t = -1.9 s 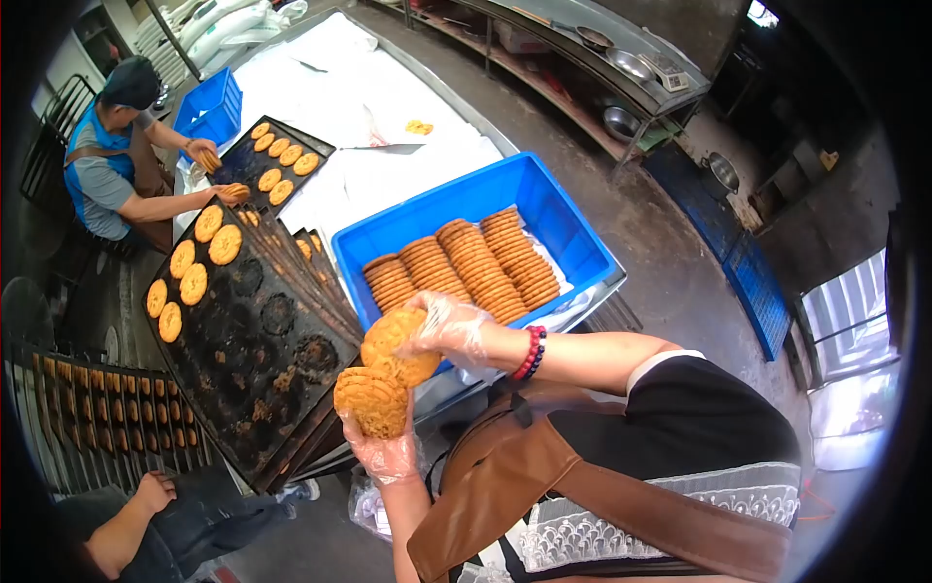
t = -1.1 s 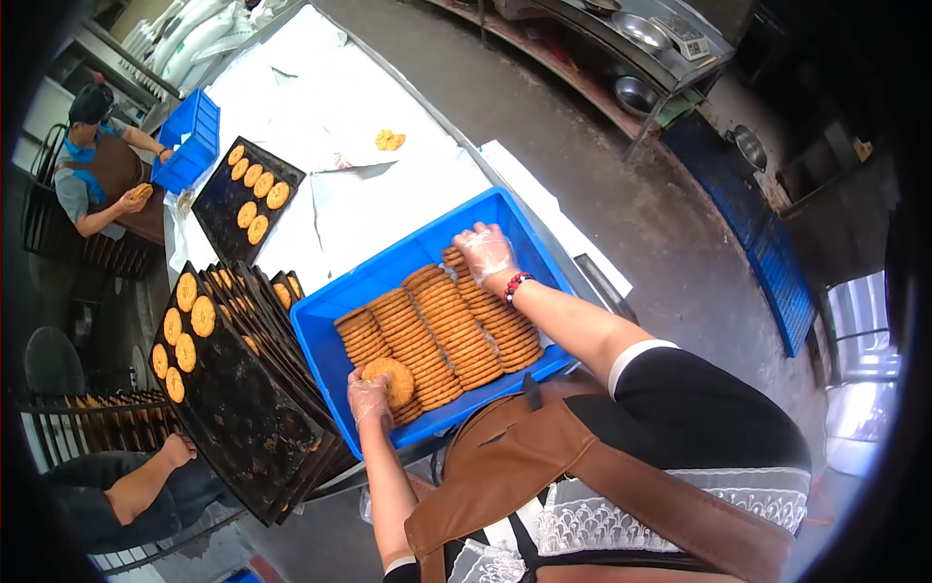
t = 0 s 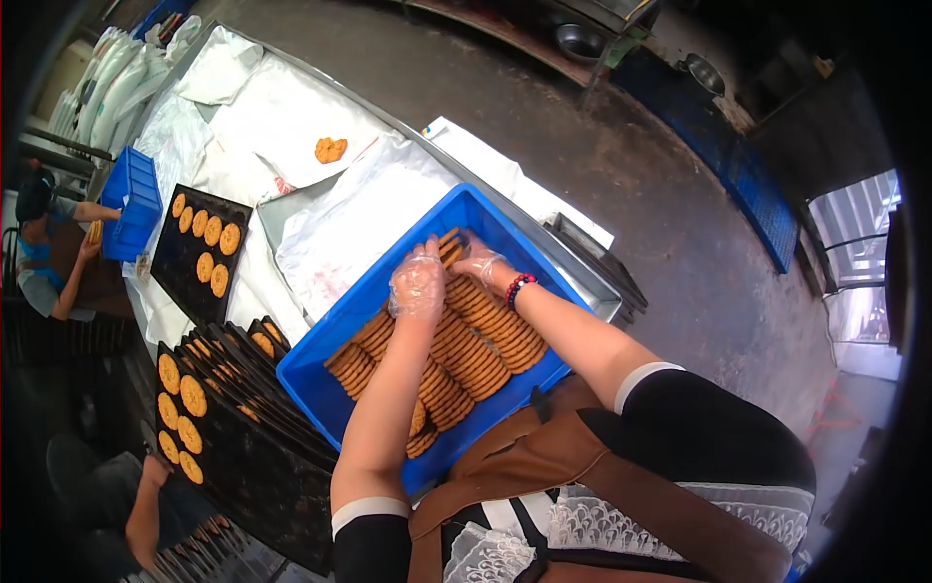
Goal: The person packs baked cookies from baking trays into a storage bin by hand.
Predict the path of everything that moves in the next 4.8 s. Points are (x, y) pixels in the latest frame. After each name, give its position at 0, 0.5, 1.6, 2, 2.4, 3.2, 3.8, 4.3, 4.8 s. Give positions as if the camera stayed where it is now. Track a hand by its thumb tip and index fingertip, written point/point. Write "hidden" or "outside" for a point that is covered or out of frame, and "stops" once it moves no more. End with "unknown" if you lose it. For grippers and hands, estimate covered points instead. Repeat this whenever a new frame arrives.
small stack of round cookies: (451, 248) (453, 249) (448, 260) (444, 265) (445, 267) hidden hidden hidden hidden
left hand: (437, 263)/(430, 238) (445, 257)/(432, 251) (434, 281)/(423, 254) (443, 276)/(422, 249) (461, 289)/(424, 255) (451, 290)/(429, 254) (461, 319)/(432, 246) (454, 294)/(421, 250) (434, 281)/(424, 255)
right hand: (446, 270)/(460, 228) (438, 274)/(453, 230) (453, 230)/(442, 232) (450, 245)/(443, 243) (445, 262)/(445, 252) (467, 265)/(469, 273) (474, 302)/(482, 308) (461, 274)/(485, 254) (443, 236)/(455, 239)

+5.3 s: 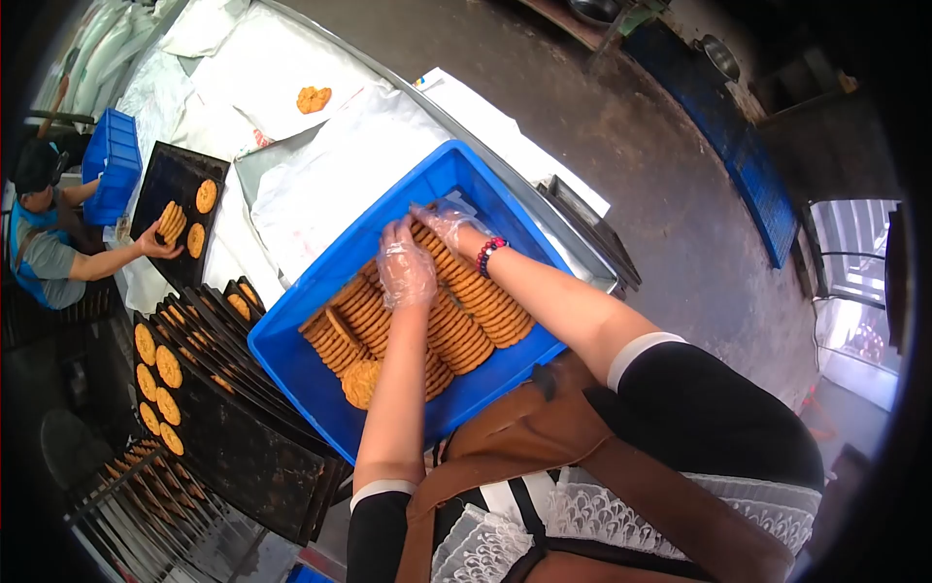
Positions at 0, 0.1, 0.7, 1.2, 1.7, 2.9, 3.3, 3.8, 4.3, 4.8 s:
thick stack of round cookies: (361, 383) (361, 383) (361, 383) (361, 383) (361, 383) (379, 378) (380, 399) (279, 508) (293, 533) (194, 473)
few golden round cookies: hidden hidden hidden hidden hidden hidden (360, 389) (360, 389) (371, 392) (361, 417)
left hand: (412, 245)/(405, 217) (419, 242)/(404, 214) (432, 240)/(421, 218) (444, 262)/(406, 216) (445, 259)/(404, 217) (386, 396)/(343, 380) (397, 415)/(364, 403) (269, 528)/(266, 507) (286, 550)/(277, 534) (186, 485)/(185, 474)
right hand: (415, 203)/(427, 212) (410, 212)/(425, 208) (439, 260)/(427, 249) (420, 227)/(436, 203) (426, 227)/(444, 206) (415, 223)/(442, 204) (442, 245)/(452, 203) (360, 354)/(330, 348) (370, 379)/(374, 367) (365, 414)/(363, 393)

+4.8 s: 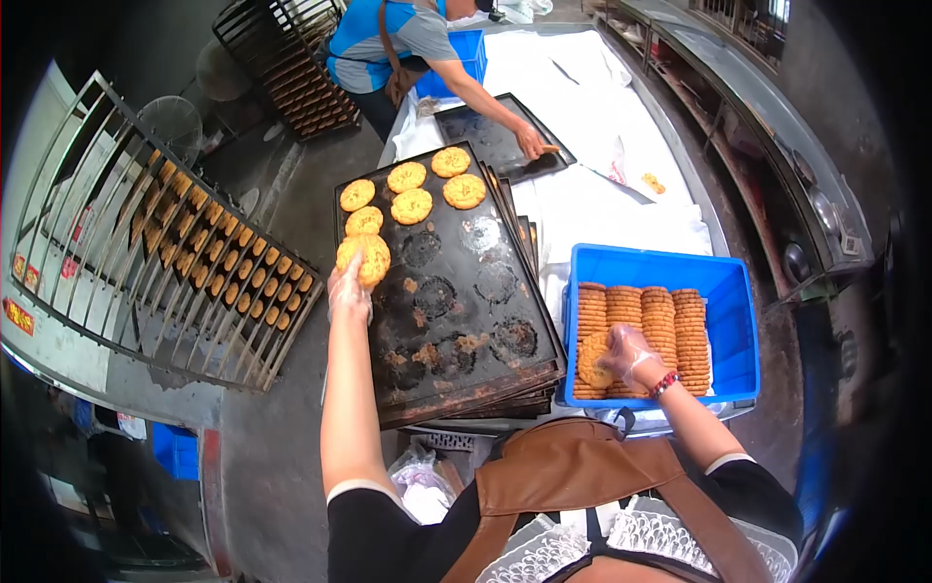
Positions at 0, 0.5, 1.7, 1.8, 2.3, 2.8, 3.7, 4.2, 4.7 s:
thick stack of round cookies: (363, 259) (371, 224) (373, 189) (378, 171) (417, 172) (414, 209) (438, 221) (613, 275) (660, 323)
few golden round cookies: (596, 360) (602, 363) (624, 336) (627, 334) (633, 330) (634, 332) (610, 356) (697, 325) (698, 326)
left hand: (360, 249)/(354, 249) (373, 218)/(351, 218) (384, 189)/(368, 182) (385, 162)/(379, 164) (423, 165)/(390, 147) (418, 198)/(410, 195) (445, 226)/(421, 185) (601, 253)/(608, 248) (648, 301)/(657, 303)
right hand: (600, 361)/(612, 346) (603, 372)/(615, 336) (626, 342)/(636, 323) (629, 341)/(639, 322) (633, 336)/(645, 319) (635, 339)/(647, 321) (610, 368)/(621, 349) (706, 327)/(705, 320) (705, 323)/(707, 317)

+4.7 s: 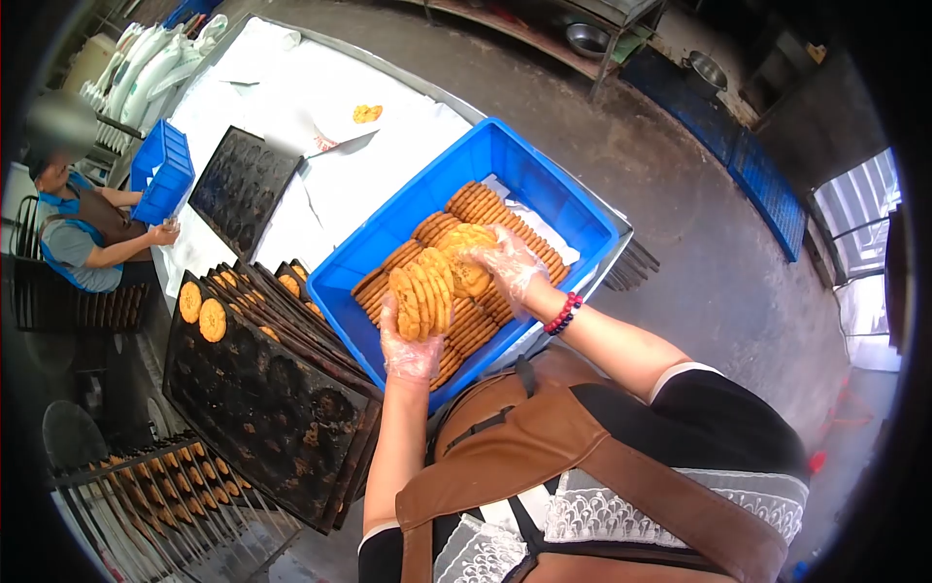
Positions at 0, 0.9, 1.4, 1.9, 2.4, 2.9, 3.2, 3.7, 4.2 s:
thick stack of round cookies: (421, 294) (443, 313) (440, 313) (435, 314) (443, 309) (438, 313) (440, 313) (449, 312) (451, 310)
few golden round cookies: (466, 258) (491, 258) (503, 259) (430, 300) (488, 198) (488, 187) (488, 181) (489, 174) (497, 178)
left hand: (386, 294)/(404, 275) (420, 307)/(440, 294) (438, 307)/(425, 295) (372, 288)/(413, 273) (439, 297)/(431, 291) (438, 321)/(399, 310) (442, 321)/(404, 311) (453, 326)/(406, 300) (454, 326)/(413, 300)
right hand: (467, 254)/(476, 230) (459, 278)/(471, 273) (514, 248)/(504, 241) (437, 298)/(436, 268) (484, 219)/(501, 197) (489, 173)/(489, 166) (502, 179)/(506, 171) (497, 184)/(503, 175) (506, 198)/(518, 187)

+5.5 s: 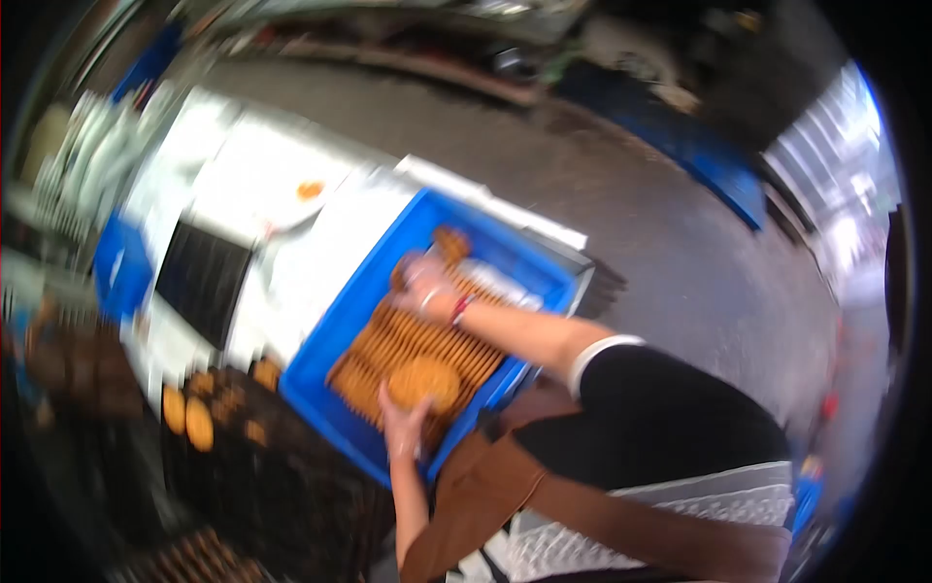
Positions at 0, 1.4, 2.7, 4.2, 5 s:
thick stack of round cookies: (424, 385) (432, 342) (403, 364) (395, 339) (395, 339)
left hand: (430, 402)/(384, 379) (432, 359)/(400, 338) (380, 362)/(385, 361) (426, 273)/(399, 262) (420, 272)/(403, 265)
right hand: (392, 300)/(406, 286) (438, 338)/(440, 302) (478, 271)/(473, 257) (459, 265)/(451, 258) (435, 264)/(429, 246)

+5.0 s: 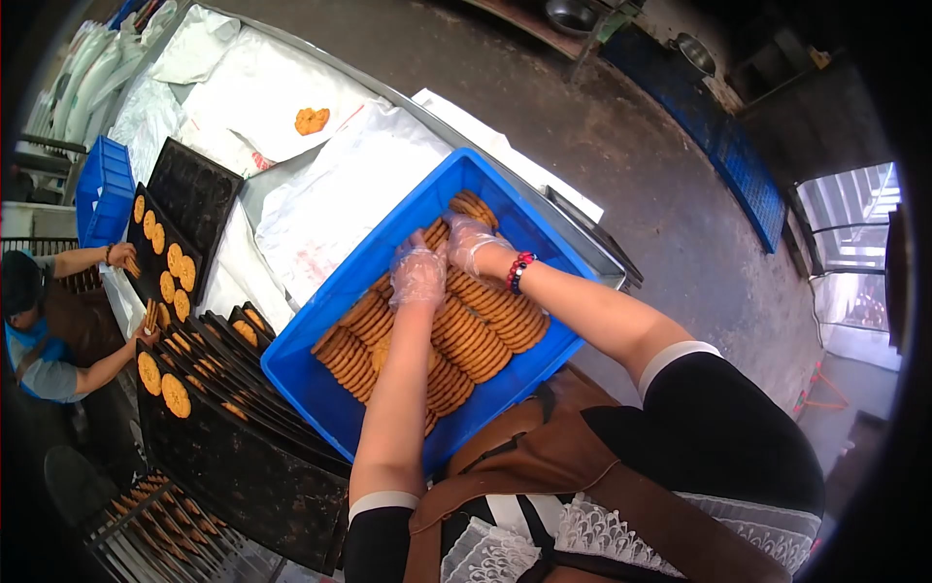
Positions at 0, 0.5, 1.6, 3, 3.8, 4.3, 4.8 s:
left hand: (436, 244)/(416, 231) (429, 262)/(413, 246) (391, 289)/(379, 274) (444, 267)/(394, 248) (471, 270)/(432, 232) (483, 262)/(485, 227) (494, 276)/(494, 240)
right hand: (457, 241)/(452, 215) (444, 248)/(431, 233) (444, 237)/(431, 231) (412, 226)/(432, 226) (487, 302)/(483, 295) (509, 310)/(504, 285) (563, 292)/(554, 274)

